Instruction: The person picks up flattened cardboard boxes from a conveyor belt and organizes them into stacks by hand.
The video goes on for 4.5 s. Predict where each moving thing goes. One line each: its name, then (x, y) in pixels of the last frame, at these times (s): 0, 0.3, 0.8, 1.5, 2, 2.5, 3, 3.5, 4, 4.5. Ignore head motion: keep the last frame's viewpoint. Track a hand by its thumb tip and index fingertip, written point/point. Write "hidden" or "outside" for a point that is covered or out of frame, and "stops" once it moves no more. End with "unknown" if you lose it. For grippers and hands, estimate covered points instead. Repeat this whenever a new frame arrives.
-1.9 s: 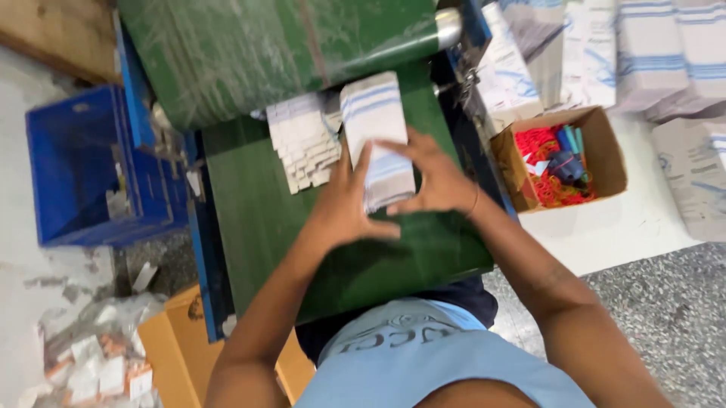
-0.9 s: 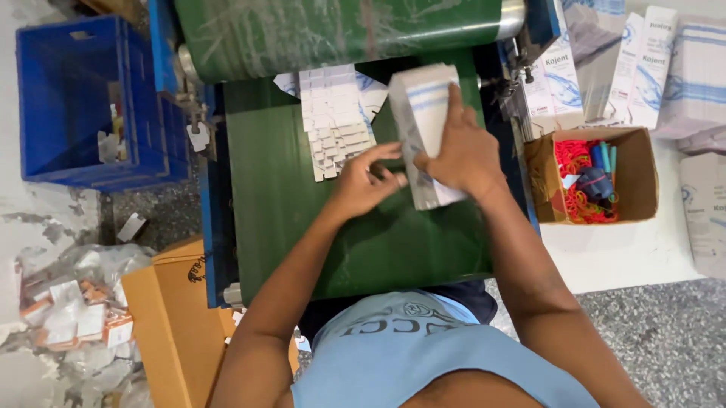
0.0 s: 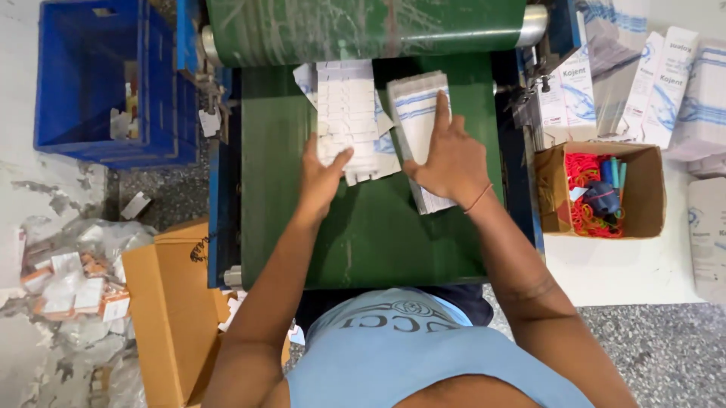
stack of flattened white and blue cartons: (423, 141) (421, 141) (438, 143) (449, 128) (443, 123) (445, 119) (445, 122) (445, 155) (461, 221) (551, 301)
small bunch of flattened white cartons: (348, 120) (351, 117) (248, 167) hidden hidden hidden hidden hidden hidden hidden
left hand: (350, 148)/(324, 130) (342, 118)/(349, 127) (246, 196)/(206, 153) (443, 203)/(415, 96) (432, 235)/(433, 130) (427, 204)/(435, 113) (439, 212)/(414, 105) (432, 169)/(385, 130) (458, 232)/(444, 186) (559, 218)/(559, 213)
right hand: (407, 168)/(450, 91) (407, 172)/(446, 94) (422, 168)/(473, 99) (441, 201)/(462, 130) (447, 200)/(460, 129) (446, 192)/(459, 121) (440, 173)/(486, 82) (453, 170)/(477, 107) (477, 250)/(464, 200) (561, 348)/(544, 297)

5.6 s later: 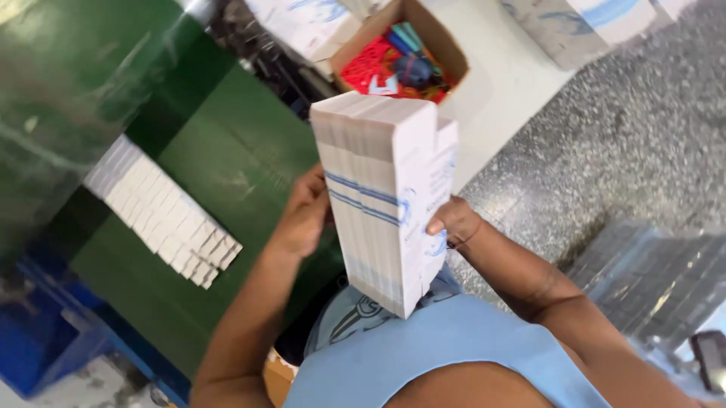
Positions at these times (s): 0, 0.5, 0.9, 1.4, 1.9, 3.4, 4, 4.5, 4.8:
stack of flattened white and blue cartons: (383, 198) (381, 194) (401, 143) (483, 109) (517, 46) (366, 127) stops
stack of flattened white and blue cartons: (165, 213) (165, 213) (165, 213) (165, 213) (165, 213) (118, 209) (121, 212) (116, 222) (112, 223)
left hand: (340, 181)/(349, 166) (314, 215)/(332, 112) (375, 225)/(353, 180) (408, 234)/(399, 215) (393, 235)/(395, 226) (142, 197)/(117, 193) (155, 200)/(127, 199) (154, 210)/(127, 206) (152, 213)/(129, 207)
right hand: (435, 230)/(393, 194) (426, 233)/(396, 143) (427, 162)/(392, 144) (473, 150)/(465, 109) (499, 79)/(549, 15) (152, 188)/(142, 156) (157, 197)/(147, 160) (160, 207)/(148, 170) (163, 212)/(148, 174)

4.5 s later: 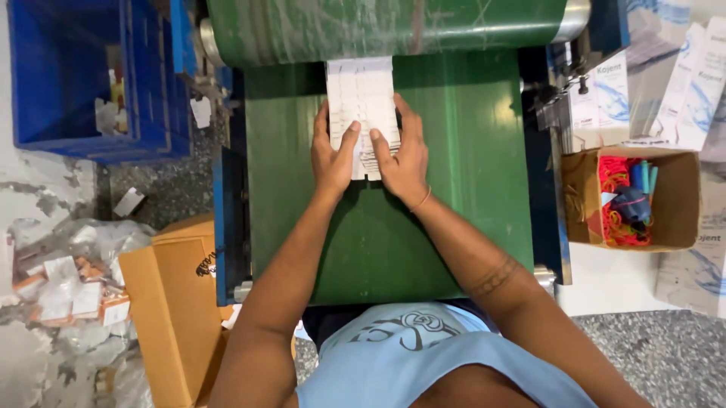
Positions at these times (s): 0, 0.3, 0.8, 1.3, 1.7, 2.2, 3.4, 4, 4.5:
stack of flattened white and blue cartons: (362, 117) (359, 116) (361, 119) (361, 125) (357, 128) (359, 134) (360, 88) (437, 179) (485, 126)
left hand: (356, 123)/(330, 98) (354, 124)/(330, 99) (355, 129)/(331, 105) (354, 137)/(330, 113) (351, 142)/(330, 118) (351, 151)/(329, 127) (348, 76)/(330, 46) (409, 233)/(409, 175) (442, 198)/(439, 101)
right hand: (377, 130)/(399, 96) (374, 134)/(395, 99) (375, 140)/(397, 104) (374, 149)/(397, 112) (373, 156)/(396, 117) (373, 165)/(398, 126) (355, 75)/(364, 36) (404, 232)/(445, 152) (436, 199)/(458, 106)

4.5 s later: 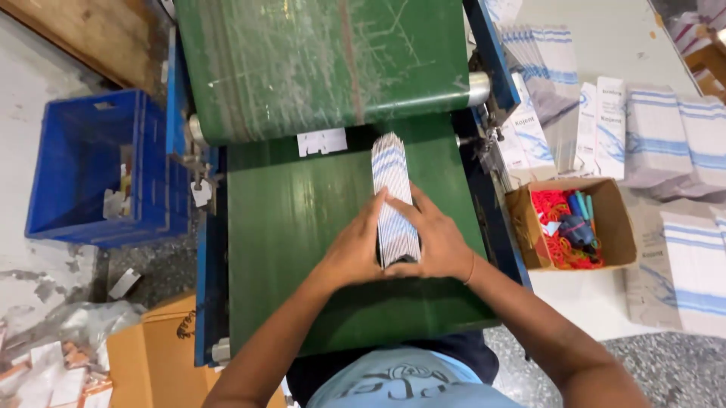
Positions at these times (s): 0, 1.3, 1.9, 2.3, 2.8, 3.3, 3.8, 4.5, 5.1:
stack of flattened white and blue cartons: (395, 202) (403, 195) (401, 205) (400, 209) (393, 195) (390, 196) (395, 197) (413, 200) (409, 189)
small bunch of flattened white cartons: (322, 142) (322, 142) (322, 142) (322, 142) (322, 142) (322, 142) (325, 148) (312, 211) hidden
left hand: (397, 262)/(378, 182) (419, 269)/(382, 187) (417, 280)/(378, 198) (416, 286)/(379, 202) (412, 282)/(385, 210) (290, 238)/(287, 228) (312, 146)/(307, 145) (279, 270)/(262, 239) (413, 262)/(399, 176)
right hand: (386, 263)/(391, 185) (399, 210)/(422, 153) (398, 220)/(423, 164) (400, 225)/(425, 167) (384, 209)/(411, 154) (385, 211)/(412, 155) (393, 212)/(417, 158) (414, 215)/(436, 161) (411, 255)/(414, 180)

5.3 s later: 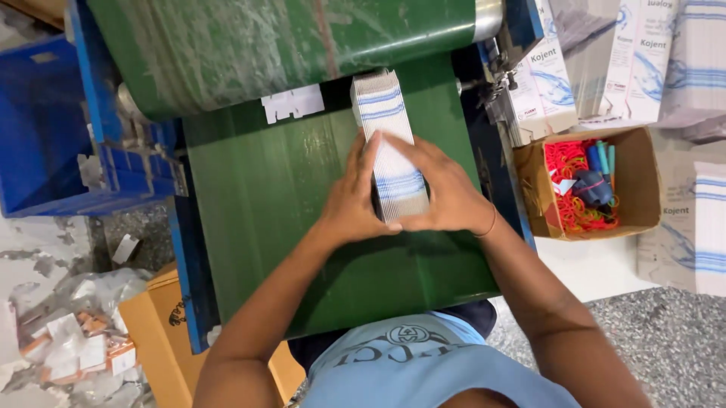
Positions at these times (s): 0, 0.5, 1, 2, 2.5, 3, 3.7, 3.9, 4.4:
stack of flattened white and blue cartons: (389, 145) (377, 145) (375, 156) (377, 166) (380, 168) (380, 172) (356, 124) (363, 125) (372, 139)
left hand: (406, 229)/(374, 136) (410, 227)/(357, 139) (400, 243)/(356, 144) (395, 245)/(362, 157) (395, 246)/(364, 162) (400, 247)/(367, 167) (295, 188)/(284, 172) (259, 181)/(252, 170) (269, 82)/(269, 83)
right hand: (391, 229)/(389, 139) (378, 180)/(412, 98) (380, 185)/(409, 106) (380, 195)/(412, 119) (383, 200)/(417, 125) (380, 204)/(415, 130) (350, 147)/(384, 67) (357, 145)/(391, 67) (369, 161)/(404, 84)

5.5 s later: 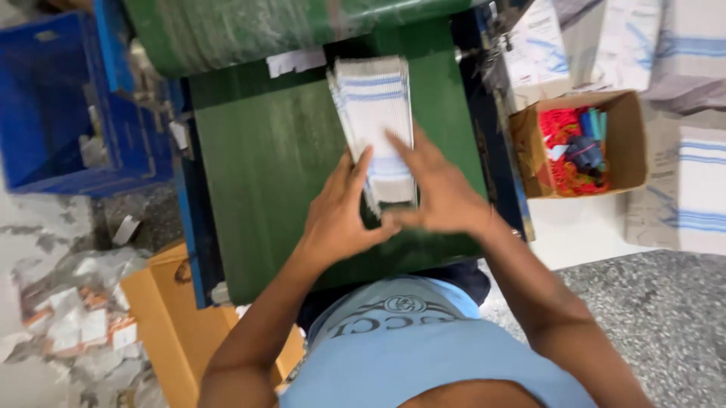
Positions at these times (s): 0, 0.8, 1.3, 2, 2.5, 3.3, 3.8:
stack of flattened white and blue cartons: (377, 130) (377, 108) (387, 114) (378, 129) (373, 135) (382, 118) (402, 111)
small bunch of flattened white cartons: (296, 61) (296, 61) (296, 61) (296, 61) (289, 72) (310, 80) (276, 133)
left hand: (396, 225)/(369, 144) (412, 191)/(355, 101) (403, 195)/(359, 114) (282, 68)/(281, 67) (322, 82)/(266, 73) (294, 59)/(276, 58) (265, 161)/(255, 140)
right hand: (383, 207)/(396, 125) (368, 147)/(411, 54) (382, 146)/(418, 63) (376, 155)/(411, 75) (372, 164)/(404, 85) (378, 140)/(415, 61) (398, 130)/(445, 59)

